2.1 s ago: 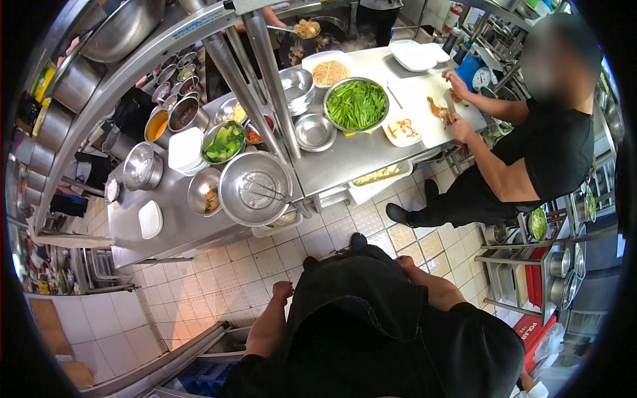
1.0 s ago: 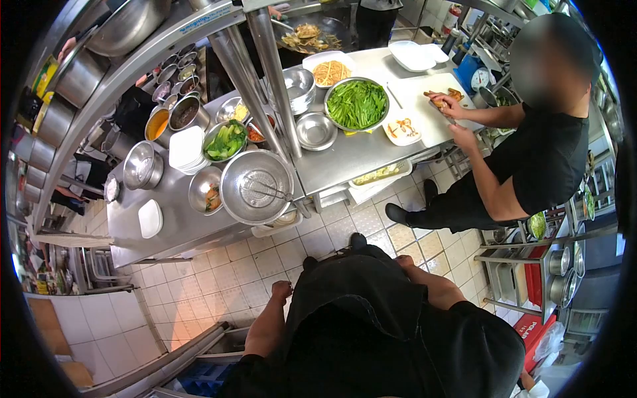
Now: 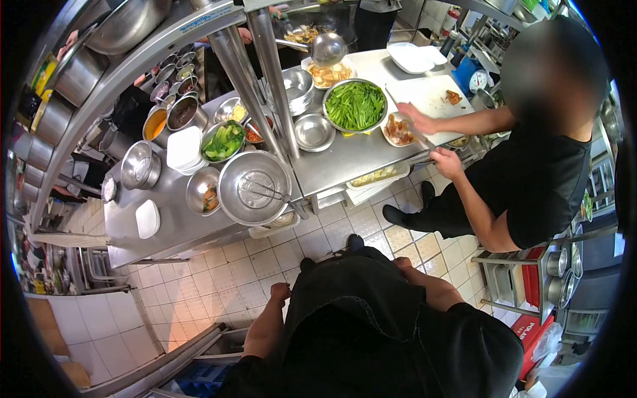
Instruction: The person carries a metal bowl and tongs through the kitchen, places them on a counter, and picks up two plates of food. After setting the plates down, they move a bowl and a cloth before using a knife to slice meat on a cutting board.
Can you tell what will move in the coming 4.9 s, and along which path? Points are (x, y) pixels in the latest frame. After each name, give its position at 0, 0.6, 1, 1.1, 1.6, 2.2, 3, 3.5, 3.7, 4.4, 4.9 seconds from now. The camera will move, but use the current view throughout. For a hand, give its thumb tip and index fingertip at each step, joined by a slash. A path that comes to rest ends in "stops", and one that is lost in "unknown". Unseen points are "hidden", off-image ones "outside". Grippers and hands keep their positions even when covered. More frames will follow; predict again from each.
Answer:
left hand: (290, 284)/(290, 282) (290, 286)/(290, 282) (290, 285)/(290, 282) (291, 285)/(291, 283) (289, 288)/(289, 282) (286, 289)/(286, 284) (273, 287)/(274, 287) (273, 293)/(272, 289) (275, 291)/(274, 288) (287, 283)/(285, 279) (327, 320)/(330, 318)
right hand: (387, 261)/(391, 261) (387, 260)/(391, 262) (387, 262)/(391, 263) (387, 262)/(391, 263) (387, 262)/(390, 264) (388, 265)/(390, 267) (382, 279)/(382, 279) (381, 280)/(381, 280) (393, 267)/(390, 268) (366, 57)/(366, 60) (348, 75)/(344, 79)

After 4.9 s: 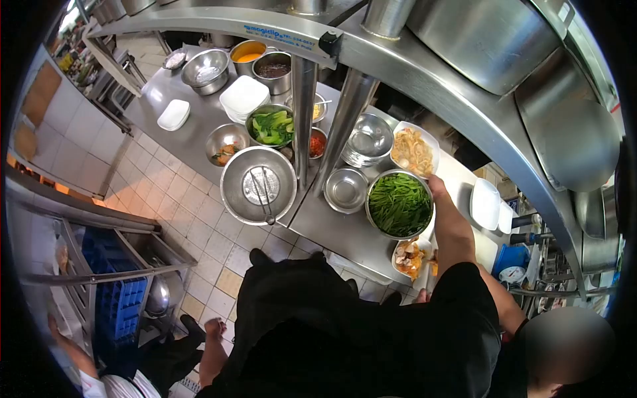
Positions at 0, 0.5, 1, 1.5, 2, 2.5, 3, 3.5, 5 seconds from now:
large white plate of noodles: (414, 151) (455, 138) (412, 224) (293, 288) (219, 276) (186, 287) (169, 263) (124, 212) (73, 123)
small white dish of sliced meat: (410, 259) (410, 259) (410, 259) (410, 259) (410, 259) (410, 257) (391, 271) (239, 240) (104, 87)
left hand: (218, 314)/(221, 314) (201, 280)/(203, 279) (230, 237)/(242, 228) (257, 281)/(277, 269) (195, 297)/(204, 287) (175, 314)/(181, 294) (161, 290)/(168, 270) (117, 238)/(125, 223) (72, 138)/(75, 134)
right hand: (425, 171)/(419, 170) (463, 163)/(457, 158) (419, 267)/(412, 257) (316, 317)/(316, 307) (401, 273)/(397, 273) (400, 263)/(399, 263) (384, 284)/(388, 281) (232, 261)/(241, 251) (104, 89)/(106, 87)

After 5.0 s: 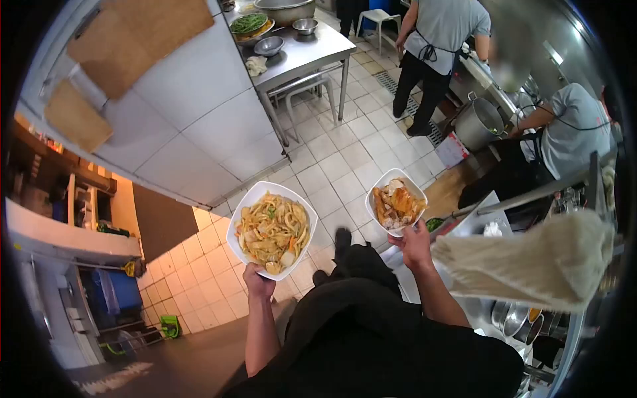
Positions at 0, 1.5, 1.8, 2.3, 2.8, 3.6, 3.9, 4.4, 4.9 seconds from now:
large white plate of noodles: (272, 230) outside outside outside outside outside outside hidden hidden
small white dish of sliced meat: (396, 202) outside outside outside hidden hidden hidden hidden hidden
small empty metal bowl: (269, 46) (269, 46) (269, 46) (269, 46) (269, 46) (293, 46) (344, 72) (383, 199) (311, 255)
left hand: (260, 263)/(262, 239) outside outside outside outside (277, 12)/(278, 13) (277, 9)/(279, 10) (377, 74)/(381, 75) (423, 141)/(427, 146)
right hand: (404, 224)/(406, 213) outside outside outside outside (304, 45)/(304, 47) (351, 77)/(351, 79) (373, 204)/(373, 209) (302, 245)/(303, 245)

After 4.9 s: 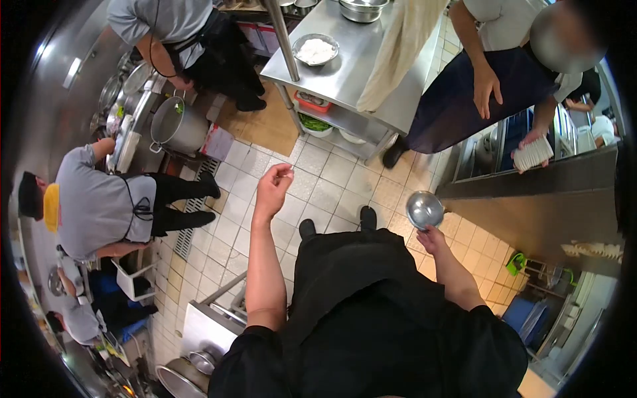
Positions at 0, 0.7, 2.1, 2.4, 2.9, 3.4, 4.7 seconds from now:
small empty metal bowl: (424, 210) (390, 211) (442, 150) (463, 140) (483, 87) (469, 46) (459, 15)
cream cloth towel: (403, 50) (403, 50) outside (343, 0) (383, 61) stops
left hand: (288, 175)/(287, 166) (243, 253)/(245, 255) (450, 59)/(452, 41) (477, 70)/(473, 51) (469, 74)/(463, 67) (456, 38)/(453, 37) (457, 14)/(458, 16)
right hand: (426, 223)/(423, 222) (390, 222)/(385, 223) (442, 155)/(439, 157) (472, 148)/(470, 149) (500, 92)/(496, 95) (493, 54)/(490, 59) (477, 53)/(477, 56)

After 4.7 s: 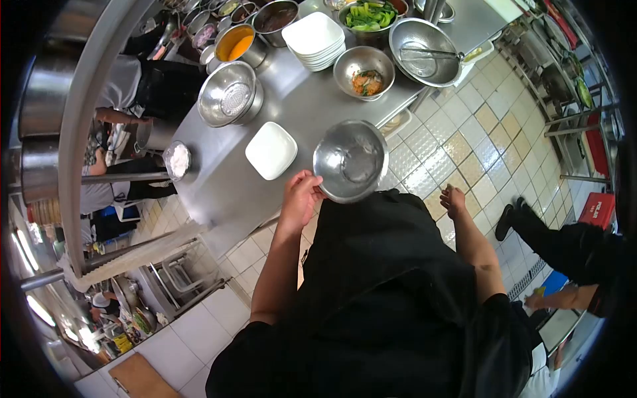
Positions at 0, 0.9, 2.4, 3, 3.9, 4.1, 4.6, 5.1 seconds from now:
small empty metal bowl: (350, 161) (323, 126) (345, 158) (332, 117) (374, 68) (420, 64) (473, 102) (477, 116)
large metal bowl with tongs: (425, 52) (425, 52) (425, 52) (430, 50) (509, 0) outside outside outside
left hand: (318, 174)/(316, 179) (297, 149)/(294, 155) (321, 176)/(319, 178) (314, 140)/(313, 141) (385, 88)/(381, 85) (433, 81)/(427, 78) (490, 120)/(489, 121) (495, 132)/(490, 133)
right hand: (448, 185)/(446, 188) (435, 210)/(435, 212) (435, 208)/(434, 211) (452, 74)/(449, 78) (520, 25)/(517, 24) outside outside outside

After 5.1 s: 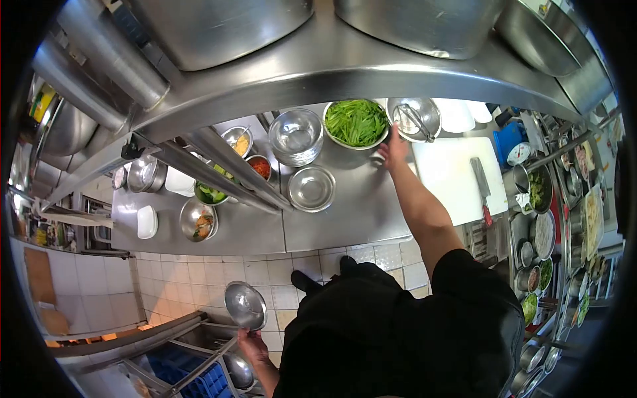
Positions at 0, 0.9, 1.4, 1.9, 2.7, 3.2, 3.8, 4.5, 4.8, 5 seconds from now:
small empty metal bowl: (245, 305) (250, 319) (248, 308) (249, 315) (207, 307) (211, 293) (252, 295) (258, 298) (251, 307) (241, 316)
large metal bowl with tongs: (414, 117) (414, 117) (406, 122) (380, 116) stops
metal bowl of long green vegetables: (356, 122) hidden hidden (325, 98) stops
left hand: (245, 325)/(246, 322) (253, 339)/(253, 338) (248, 328)/(248, 326) (251, 336)/(250, 335) (205, 324)/(206, 325) (216, 305)/(217, 306) (257, 307)/(259, 309) (257, 311)/(258, 312) (184, 279)/(185, 278) (43, 189)/(43, 189)
right hand: (393, 125)/(391, 133) (341, 114)/(340, 116) (396, 128)/(391, 128) (372, 129)/(361, 138) (287, 268)/(288, 270) (255, 285)/(257, 281) (300, 266)/(298, 266) (364, 277)/(365, 276) (413, 299)/(412, 299) (407, 317)/(407, 317)

